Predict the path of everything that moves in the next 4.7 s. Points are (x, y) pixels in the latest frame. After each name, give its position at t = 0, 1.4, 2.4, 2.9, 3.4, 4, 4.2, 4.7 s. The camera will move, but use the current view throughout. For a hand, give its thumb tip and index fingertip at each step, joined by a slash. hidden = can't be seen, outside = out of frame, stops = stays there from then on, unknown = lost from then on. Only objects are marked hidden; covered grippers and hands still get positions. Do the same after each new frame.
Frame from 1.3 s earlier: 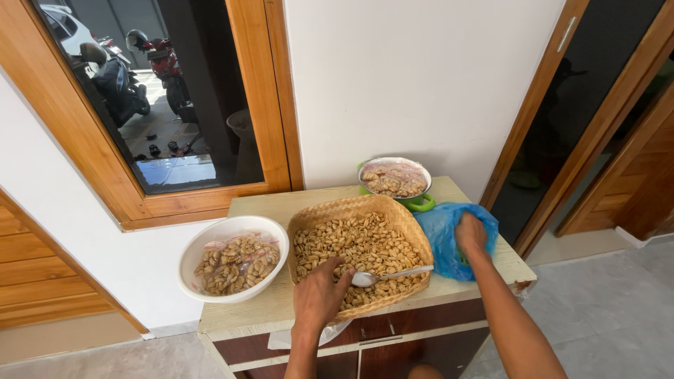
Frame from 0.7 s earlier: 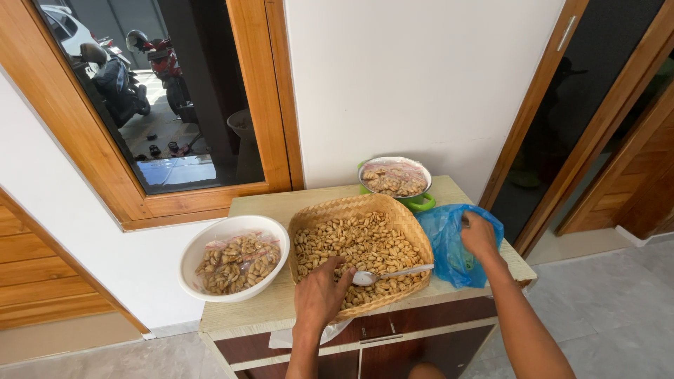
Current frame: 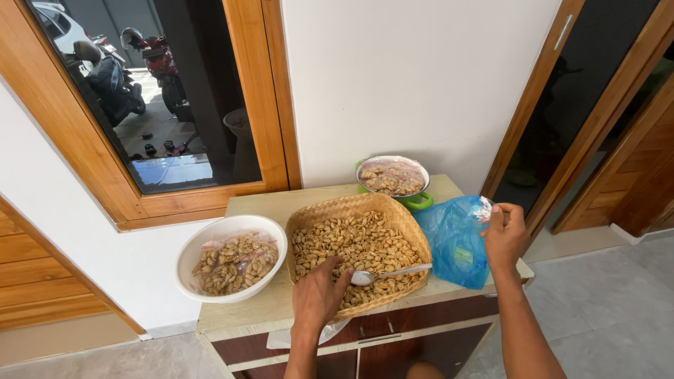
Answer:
small clear zip bag: (483, 210) (350, 253) (354, 255) (339, 226) (341, 229) (341, 242) (343, 244) (347, 244)
left hand: (351, 269)/(341, 262) (333, 250)/(338, 253) (337, 253)/(339, 250) (346, 240)/(337, 218) (328, 234)/(323, 230) (338, 238)/(341, 241) (340, 240)/(346, 240) (344, 244)/(349, 243)
right hand: (496, 206)/(493, 210) (445, 226)/(441, 228) (450, 220)/(446, 205) (348, 223)/(344, 220) (359, 223)/(356, 226) (349, 240)/(343, 236) (347, 240)/(344, 237) (349, 238)/(350, 240)

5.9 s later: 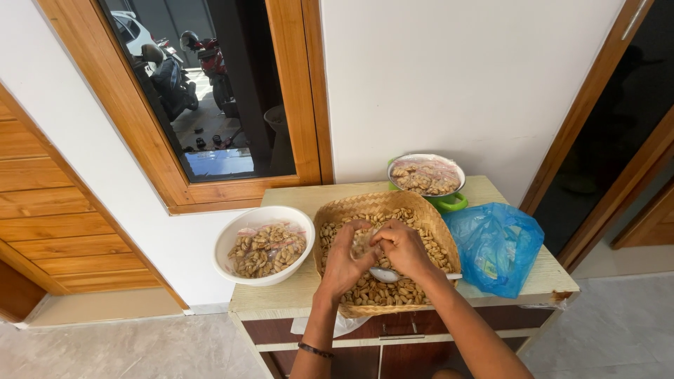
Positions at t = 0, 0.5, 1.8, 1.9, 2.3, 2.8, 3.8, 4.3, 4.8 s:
metal spoon: (399, 277) (399, 277) (399, 277) (399, 277) (402, 274) (403, 276) (384, 249) (393, 235) (389, 223)
small clear zip bag: (365, 243) (366, 249) (365, 244) (364, 243) (351, 237) (352, 238) (349, 239) (349, 237) (357, 240)
left hand: (376, 251)/(368, 228) (384, 252)/(375, 226) (375, 249)/(367, 223) (374, 250)/(366, 223) (362, 245)/(348, 216) (364, 244)/(349, 216) (363, 243)/(346, 216) (363, 245)/(346, 216) (366, 251)/(354, 222)
right hand: (381, 234)/(372, 241) (382, 232)/(377, 243) (377, 229)/(380, 237) (382, 226)/(382, 232) (421, 265)/(441, 273) (432, 276)/(434, 273) (400, 238)/(391, 235) (419, 227)/(413, 218) (415, 205)/(404, 196)

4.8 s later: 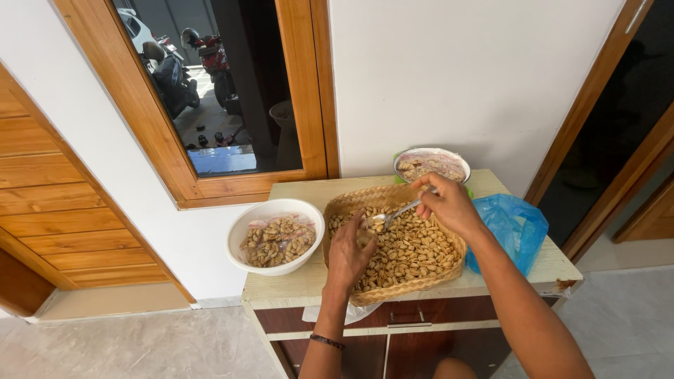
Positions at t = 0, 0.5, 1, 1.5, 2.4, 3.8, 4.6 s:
metal spoon: (398, 213) (388, 205) (394, 240) (396, 228) (393, 240) (406, 226) (406, 226)
small clear zip bag: (365, 232) (364, 234) (354, 231) (356, 233) (361, 235) (368, 245) (375, 250)
left hand: (374, 242)/(362, 214) (374, 241)/(361, 211) (370, 234)/(352, 206) (369, 236)/(351, 209) (371, 240)/(359, 213) (356, 229)/(363, 222) (365, 238)/(374, 224)
right hand: (422, 196)/(412, 187) (413, 185)/(400, 179) (415, 220)/(401, 215) (425, 220)/(413, 213) (410, 227)/(407, 212) (384, 246)/(379, 245) (385, 245)/(379, 244)

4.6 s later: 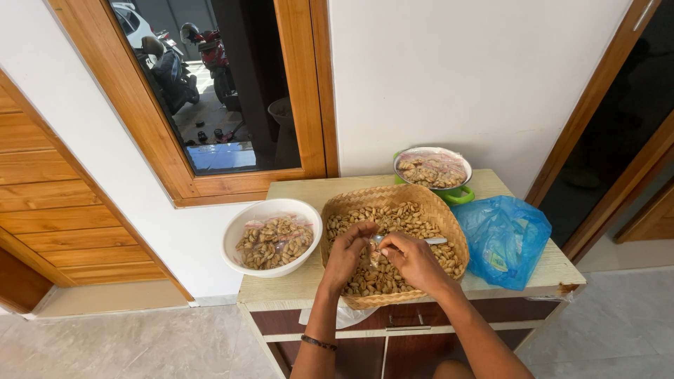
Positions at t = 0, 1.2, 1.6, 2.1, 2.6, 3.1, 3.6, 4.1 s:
left hand: (365, 240)/(376, 225) (378, 245)/(384, 247) (378, 240)/(384, 240) (381, 240)/(385, 237) (384, 243)/(384, 242) (387, 245)/(385, 244) (384, 246)/(383, 244) (378, 239)/(379, 240)

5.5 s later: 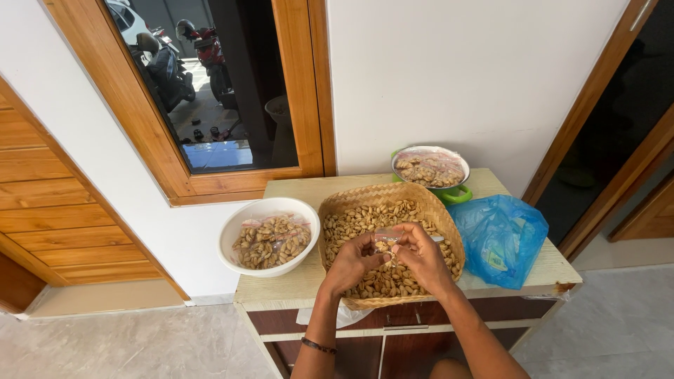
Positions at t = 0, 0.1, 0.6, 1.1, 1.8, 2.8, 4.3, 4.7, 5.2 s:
small clear zip bag: (386, 245) (387, 245) (385, 243) (361, 227) (266, 231) hidden hidden hidden hidden
left hand: (388, 255)/(386, 247) (389, 255)/(385, 248) (383, 246)/(381, 241) (362, 227)/(355, 219) (254, 244)/(258, 223) (280, 231)/(275, 218) (387, 262)/(376, 240) (385, 263)/(373, 244) (385, 263)/(372, 247)
right hand: (395, 248)/(393, 229) (394, 248)/(393, 228) (392, 251)/(393, 229) (396, 267)/(394, 250) (400, 273)/(398, 267) (398, 275)/(398, 271) (502, 246)/(491, 241) (501, 238)/(492, 233) (490, 249)/(478, 241)

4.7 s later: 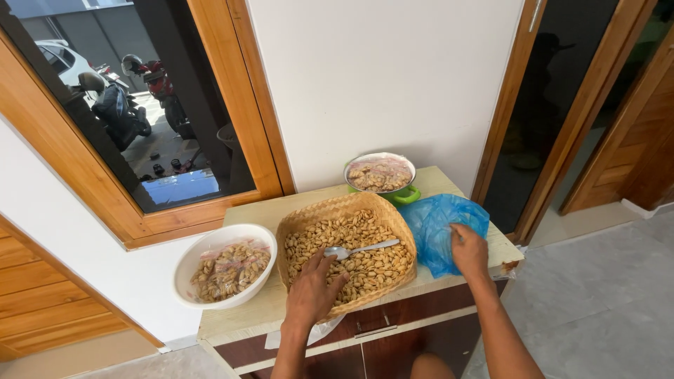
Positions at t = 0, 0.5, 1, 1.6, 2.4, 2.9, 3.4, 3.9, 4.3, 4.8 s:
small clear zip bag: hidden (441, 239) (467, 222) (380, 247) (463, 248) (521, 279) (445, 229) (347, 216) (336, 232) (341, 240)
left hand: (347, 273)/(335, 256) (346, 274)/(334, 259) (346, 275)/(335, 262) (343, 263)/(337, 253) (366, 258)/(370, 255) (427, 226)/(433, 224) (428, 230)/(423, 205) (334, 225)/(327, 209) (337, 234)/(335, 220) (339, 237)/(339, 223)
right hand: (455, 231)/(447, 227) (448, 242)/(437, 237) (480, 222)/(474, 218) (405, 240)/(402, 237) (497, 258)/(491, 256) (548, 295)/(542, 293) (463, 232)/(457, 233) (363, 206)/(360, 201) (344, 235)/(339, 226) (346, 241)/(343, 234)

